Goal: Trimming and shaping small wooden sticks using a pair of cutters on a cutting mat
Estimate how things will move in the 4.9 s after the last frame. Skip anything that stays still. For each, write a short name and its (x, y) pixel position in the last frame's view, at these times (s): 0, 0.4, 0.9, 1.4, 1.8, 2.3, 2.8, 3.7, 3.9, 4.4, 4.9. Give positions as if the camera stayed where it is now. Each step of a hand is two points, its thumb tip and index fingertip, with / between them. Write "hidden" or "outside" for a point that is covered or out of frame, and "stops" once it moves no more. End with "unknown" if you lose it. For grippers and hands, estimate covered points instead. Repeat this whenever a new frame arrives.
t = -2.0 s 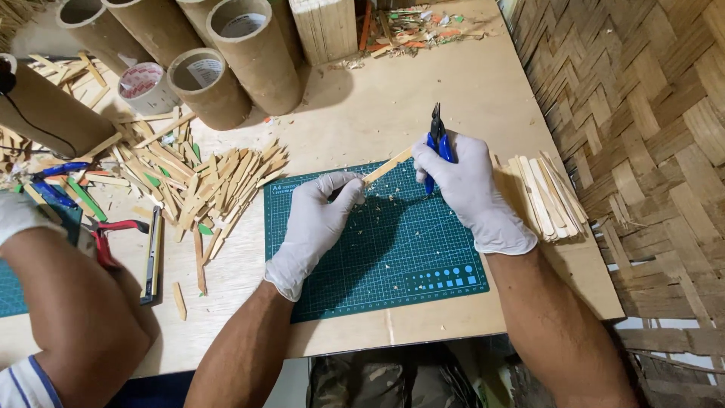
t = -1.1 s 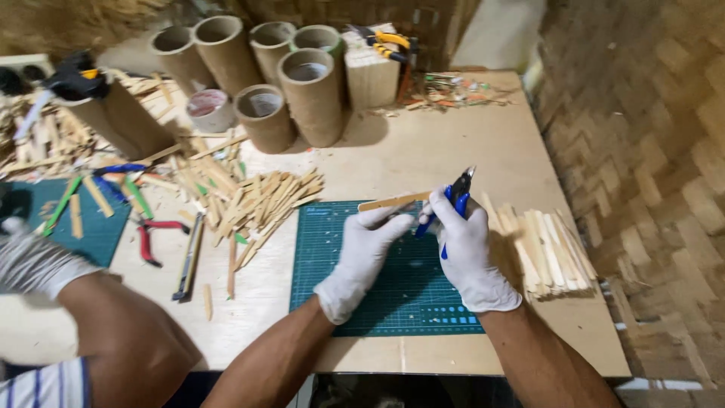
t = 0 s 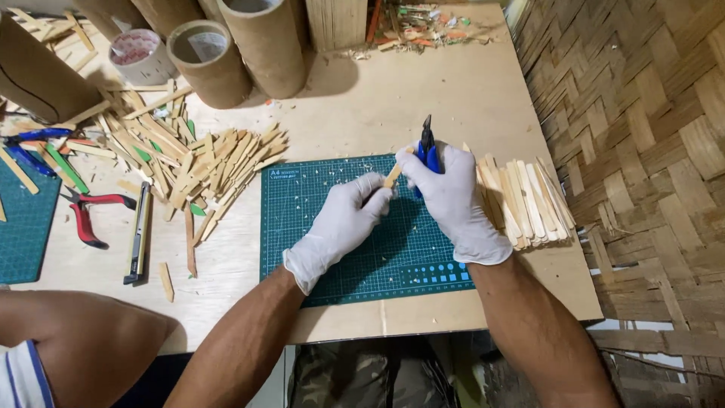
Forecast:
wooden craft stick: (393, 176) (392, 163) (389, 167) (392, 165) (357, 138) (370, 145) (370, 149) (366, 147) (366, 147) (368, 148) (371, 151)
blue-handled cutters: (427, 152) (433, 150) (437, 149) (435, 150) (399, 165) (387, 185) stops
left hand: (389, 193)/(396, 191) (379, 178)/(385, 169) (386, 183)/(384, 164) (381, 176)/(388, 179) (341, 156)/(350, 165) (363, 162)/(371, 171) stops
right hand: (398, 153)/(405, 161) (401, 145)/(408, 155) (406, 143)/(412, 153) (405, 145)/(411, 152) (367, 169)/(375, 184) (373, 187)/(373, 172) (379, 187)/(376, 182) (376, 183)/(382, 202) (377, 184)/(381, 204) (376, 183)/(382, 203) (382, 184)/(387, 200)

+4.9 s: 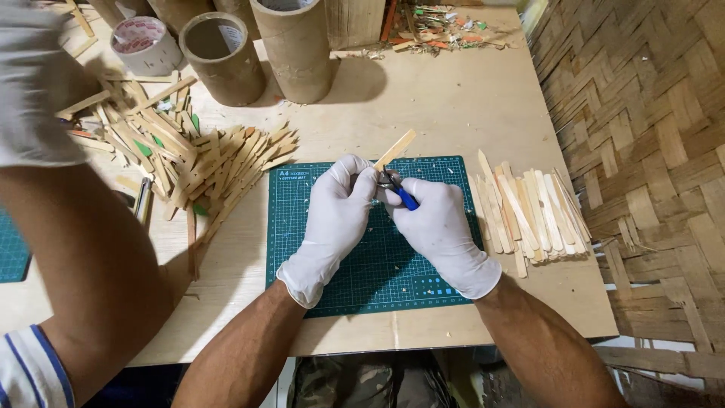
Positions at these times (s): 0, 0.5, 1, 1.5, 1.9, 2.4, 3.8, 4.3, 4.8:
wooden craft stick: (389, 156) (385, 153) (404, 172) (406, 160) (397, 164) (376, 160) (384, 171) stops
blue-handled cutters: (402, 195) (398, 193) (451, 161) (468, 157) (455, 162) (416, 197) stops
left hand: (382, 171)/(390, 181) (376, 171)/(387, 179) (387, 183)/(395, 194) (396, 178)/(389, 155) (395, 166)/(394, 170) (375, 162)/(370, 165) (386, 168)/(381, 173) stops
right hand: (396, 191)/(401, 208) (392, 194)/(393, 205) (417, 158)/(422, 164) (436, 145)/(438, 151) (423, 151)/(424, 154) (405, 200)/(400, 187) (406, 206)/(400, 199) (404, 204)/(402, 197) (398, 201)/(402, 207)

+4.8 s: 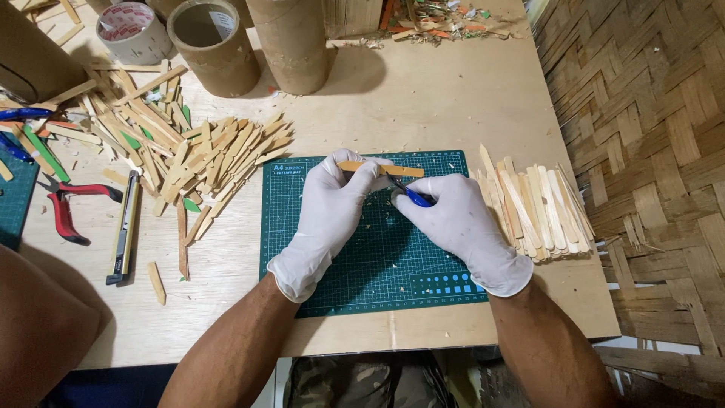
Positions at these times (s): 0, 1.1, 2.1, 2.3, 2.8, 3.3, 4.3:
wooden craft stick: (382, 169) (381, 167) (388, 160) (387, 164) (384, 165) (377, 154) (369, 156)
blue-handled cutters: (412, 196) (412, 194) (449, 160) (450, 164) (452, 164) (451, 166) (424, 179)
left hand: (382, 167)/(377, 170) (384, 165)/(379, 169) (385, 158)/(380, 168) (383, 162)/(378, 167) (381, 162)/(378, 167) (376, 153)/(375, 149) (381, 163)/(381, 160)
right hand: (396, 197)/(401, 204) (394, 196)/(403, 207) (423, 163)/(425, 161) (417, 166)/(420, 164) (415, 166)/(419, 164) (414, 161)/(417, 158) (394, 174)/(393, 177)

